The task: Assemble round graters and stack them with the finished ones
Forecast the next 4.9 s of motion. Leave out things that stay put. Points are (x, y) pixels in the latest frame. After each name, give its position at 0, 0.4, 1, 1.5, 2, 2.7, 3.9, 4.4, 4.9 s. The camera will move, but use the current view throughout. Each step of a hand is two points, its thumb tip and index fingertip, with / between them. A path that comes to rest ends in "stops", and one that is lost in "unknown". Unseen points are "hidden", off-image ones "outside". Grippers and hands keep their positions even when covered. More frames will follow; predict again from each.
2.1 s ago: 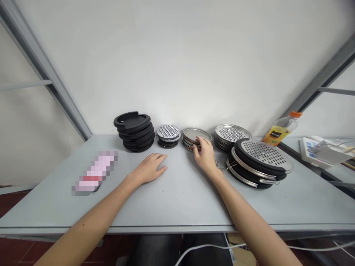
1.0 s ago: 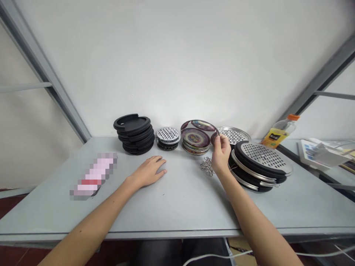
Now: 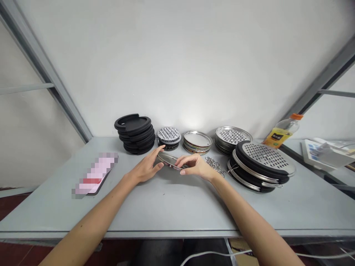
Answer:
round shallow steel tray: (173, 161) (177, 163) (179, 165) (176, 167) stops
left hand: (164, 163)/(165, 145) (168, 167)/(169, 154) (168, 167)/(169, 157) (169, 175)/(168, 158) (168, 174)/(168, 157) (168, 184)/(167, 157) (168, 184)/(168, 161) stops
right hand: (181, 174)/(179, 168) (180, 168)/(175, 163) (184, 159)/(181, 155) (178, 163)/(176, 157) (178, 166)/(177, 158) (178, 166)/(177, 156) (178, 163)/(178, 147) (172, 146)/(171, 138) (170, 151)/(170, 141)

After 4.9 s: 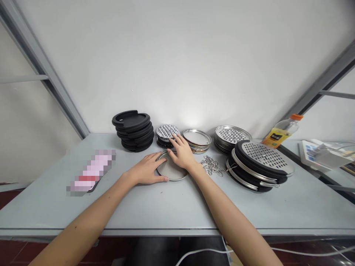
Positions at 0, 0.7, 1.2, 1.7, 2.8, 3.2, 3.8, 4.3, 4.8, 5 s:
perforated metal grater disc: (168, 131) (168, 131) (170, 128) (173, 124) (174, 152) (175, 151) (176, 151) (177, 149) (176, 155) (176, 155)
right hand: (169, 149)/(168, 139) (169, 152)/(168, 138) (172, 147)/(173, 132) (176, 142)/(179, 126) (190, 153)/(182, 153) (193, 155)/(187, 155) (193, 153)/(189, 150) (194, 150)/(190, 148) (194, 153)/(189, 152) (193, 158)/(190, 158)

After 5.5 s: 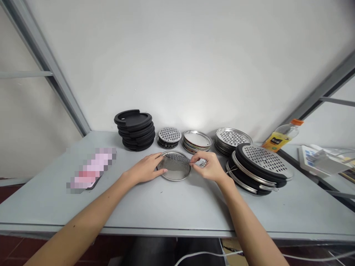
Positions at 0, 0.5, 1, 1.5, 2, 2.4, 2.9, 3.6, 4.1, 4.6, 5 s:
left hand: (167, 170)/(167, 158) (166, 169)/(167, 155) (161, 160)/(165, 160) (161, 159)/(165, 160) (162, 159)/(165, 160) (160, 159)/(164, 161) (161, 157)/(165, 156) (159, 153)/(162, 152) stops
right hand: (194, 165)/(192, 165) (191, 165)/(189, 164) (190, 159)/(189, 157) (192, 158)/(189, 157) (192, 157)/(189, 157) (191, 157)/(189, 158) (192, 156)/(189, 157) (193, 155)/(189, 154) (193, 154)/(190, 154) (194, 153)/(191, 152) (191, 155)/(188, 155)

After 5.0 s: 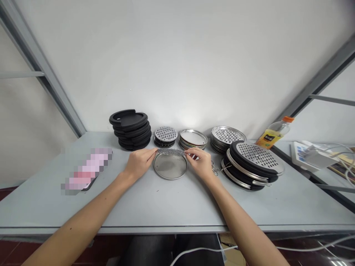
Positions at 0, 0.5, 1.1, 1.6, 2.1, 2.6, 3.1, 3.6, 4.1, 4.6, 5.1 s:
perforated metal grater disc: (170, 152) (172, 151) (173, 150) (170, 151) (173, 150) (171, 152) (171, 155) (172, 158) (172, 158) (174, 159) (175, 160)
left hand: (155, 153)/(158, 150) (156, 153)/(160, 151) (155, 152)/(160, 149) (154, 151)/(158, 148) (155, 152)/(159, 150) (157, 154)/(159, 153) (158, 158)/(160, 158) (158, 159)/(162, 158) (158, 160)/(162, 156) stops

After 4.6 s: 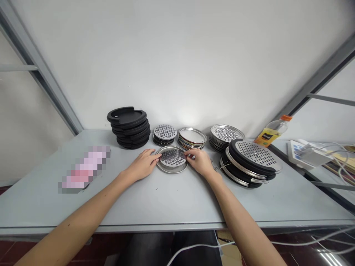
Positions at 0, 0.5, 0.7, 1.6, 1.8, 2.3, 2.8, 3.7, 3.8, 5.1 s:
round shallow steel tray: (171, 160) (172, 159) (172, 159) (171, 159) (171, 159) (171, 159) (171, 159) (171, 160) (172, 162) (168, 170)
perforated metal grater disc: (172, 157) (173, 158) (173, 158) (173, 159) (173, 160) (173, 160) (172, 159) (172, 161) (172, 163) (168, 170)
left hand: (157, 159)/(162, 155) (159, 160)/(162, 155) (159, 159)/(162, 155) (164, 171)/(164, 157) (165, 171)/(164, 157) (165, 171)/(163, 157) (165, 171)/(162, 157) (166, 173)/(164, 156) (167, 172)/(164, 156) (161, 159)/(158, 158)
right hand: (187, 157)/(183, 155) (188, 158)/(183, 155) (190, 157)/(183, 155) (184, 157)/(183, 155) (184, 157)/(182, 155) (184, 158)/(181, 157) (183, 158)/(179, 155) (185, 160)/(177, 155) (184, 160)/(177, 156) (184, 161)/(175, 159)

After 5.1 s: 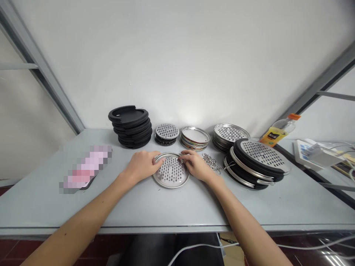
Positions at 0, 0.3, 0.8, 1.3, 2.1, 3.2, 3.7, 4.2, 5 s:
left hand: (164, 159)/(161, 158) (173, 182)/(174, 154) (175, 191)/(176, 156) (173, 193)/(175, 155) unknown
right hand: (187, 161)/(178, 159) (187, 161)/(176, 160) (182, 159)/(176, 156) (176, 163)/(175, 155) (175, 164)/(174, 155) (174, 164)/(173, 156) (174, 163)/(172, 157) (175, 162)/(172, 157) (177, 159)/(173, 156)

